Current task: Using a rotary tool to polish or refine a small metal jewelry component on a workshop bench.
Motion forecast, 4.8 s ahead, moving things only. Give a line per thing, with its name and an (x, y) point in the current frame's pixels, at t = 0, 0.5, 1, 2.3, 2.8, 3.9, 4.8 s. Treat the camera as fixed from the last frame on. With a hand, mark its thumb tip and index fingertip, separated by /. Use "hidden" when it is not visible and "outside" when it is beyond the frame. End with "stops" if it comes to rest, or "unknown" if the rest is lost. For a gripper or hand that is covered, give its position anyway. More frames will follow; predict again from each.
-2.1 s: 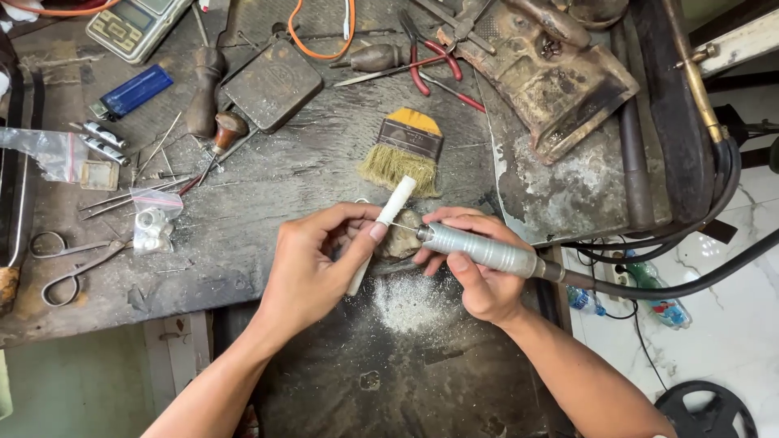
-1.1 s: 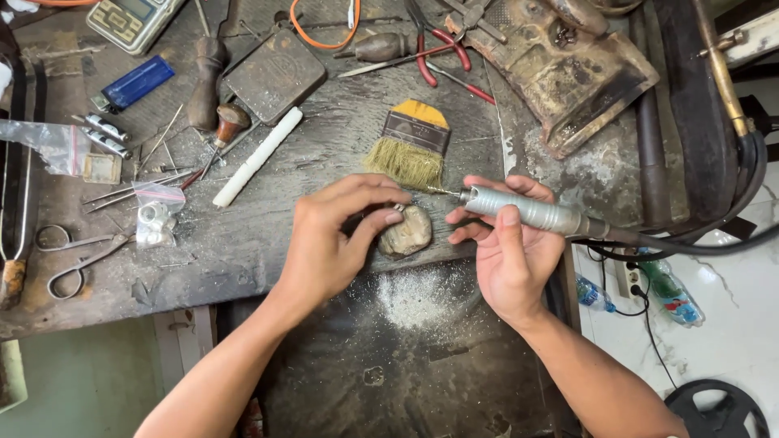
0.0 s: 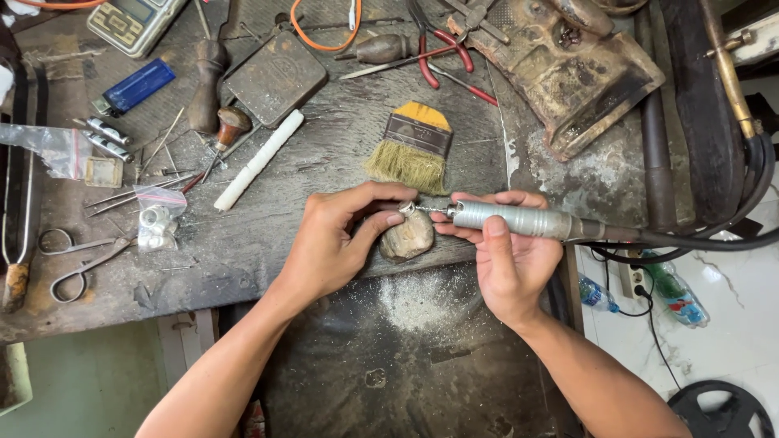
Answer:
left hand: (399, 212)/(413, 195) (411, 213)/(394, 214) (410, 212)/(411, 212) (406, 208)/(388, 216) stops
right hand: (488, 220)/(498, 200) (487, 222)/(498, 206) (485, 220)/(486, 199) (471, 221)/(482, 204) (465, 226)/(487, 207) (465, 223)/(485, 206) (455, 221)/(465, 202)

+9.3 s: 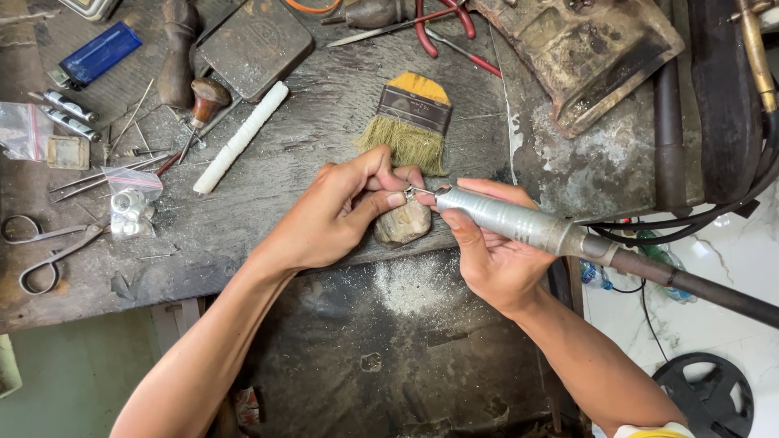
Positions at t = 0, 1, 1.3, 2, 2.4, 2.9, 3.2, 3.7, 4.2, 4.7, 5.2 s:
silver rotary tool handpiece: (503, 218) (500, 222) (502, 217) (522, 216) (525, 216) (529, 210) (527, 209) (517, 229) (504, 261) (544, 215) (563, 206)
white wax stick: (241, 137) (241, 137) (241, 137) (241, 137) (241, 137) (241, 137) (241, 137) (241, 138) (380, 218) (235, 131) (235, 131)
small silver ring: (409, 192) (407, 190) (409, 191) (407, 188) (408, 185) (401, 184) (362, 183) (362, 183) (362, 183) (362, 183) hidden
left hand: (400, 193)/(385, 199) (401, 193)/(388, 199) (403, 192)/(384, 199) (399, 188)/(389, 194) (399, 186)/(384, 192) (393, 191)/(387, 187) (352, 181)/(354, 156) (241, 140)/(231, 140) (379, 226)/(378, 228) (370, 164)/(374, 156) (404, 151)/(415, 150)
right hand: (448, 214)/(470, 184) (441, 215)/(458, 187) (443, 214)/(463, 184) (472, 212)/(487, 182) (479, 214)/(494, 182) (482, 209)/(502, 172) (480, 209)/(496, 173) (469, 228)/(483, 195) (459, 265)/(464, 228) (499, 211)/(512, 180) (520, 199)/(531, 171)

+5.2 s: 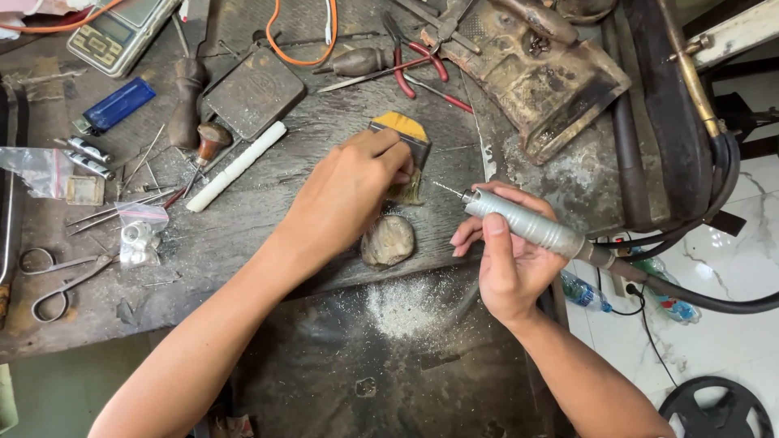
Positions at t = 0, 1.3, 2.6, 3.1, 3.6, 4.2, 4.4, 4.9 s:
silver rotary tool handpiece: (527, 224) (515, 225) (506, 216) (486, 229) (481, 239) (475, 245) stops
small silver ring: hidden (348, 211) (390, 213) (389, 213) (391, 214) stops
left hand: (386, 180)/(396, 178) (353, 229)/(354, 199) (384, 218)/(391, 205) (380, 217)/(386, 218) (385, 220)/(377, 225) (382, 222)/(369, 223) stops
right hand: (488, 218)/(498, 193) (474, 223)/(485, 197) (489, 216)/(503, 197) (456, 229)/(469, 212) (451, 239)/(474, 220) (431, 244)/(452, 216) (423, 242)/(442, 216) (419, 243)/(437, 216)

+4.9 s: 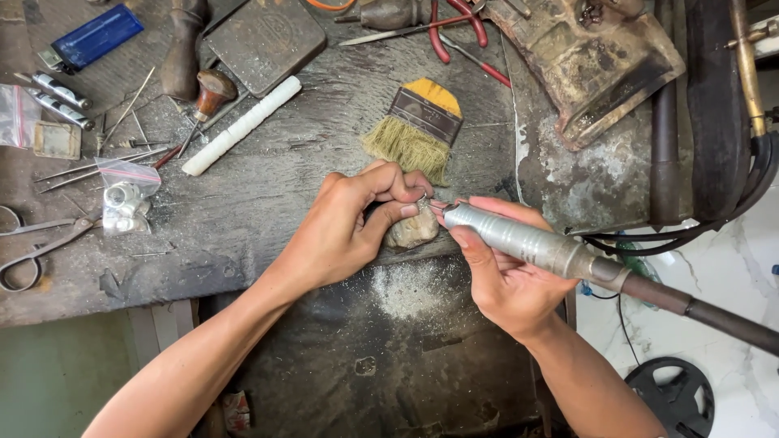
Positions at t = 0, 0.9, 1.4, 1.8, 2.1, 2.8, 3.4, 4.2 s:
left hand: (405, 204)/(395, 207) (410, 202)/(424, 179) (410, 202)/(416, 177) (409, 203)/(414, 178) (409, 201)/(415, 178) (411, 203)/(407, 206) (412, 202)/(398, 208) (409, 202)/(399, 205)
right hand: (452, 231)/(474, 203) (475, 235)/(491, 207) (470, 235)/(489, 207) (471, 233)/(489, 205) (472, 234)/(489, 207) (477, 241)/(489, 209) (471, 236)/(489, 208) (452, 232)/(479, 203)

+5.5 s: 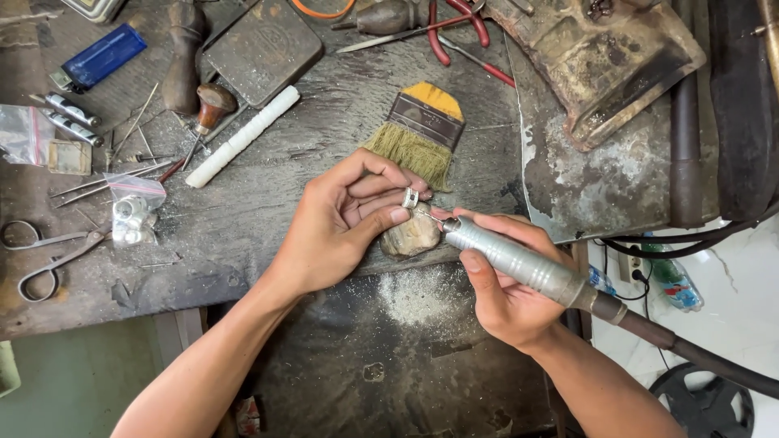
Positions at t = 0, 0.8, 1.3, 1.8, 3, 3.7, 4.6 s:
silver rotary tool handpiece: (515, 260) (525, 245) (515, 250) (509, 260) (506, 253) (519, 252) (522, 252)
left hand: (408, 215)/(403, 188) (406, 214)/(409, 207) (407, 214)/(395, 218) (403, 213)/(392, 217) (407, 214)/(393, 218) (409, 212)/(406, 213) (405, 214)/(404, 184)
right hand: (465, 257)/(478, 220) (479, 245)/(505, 215) (470, 246)/(495, 217) (451, 250)/(473, 218) (445, 243)/(466, 212) (464, 249)/(484, 215) (470, 248)/(485, 214)

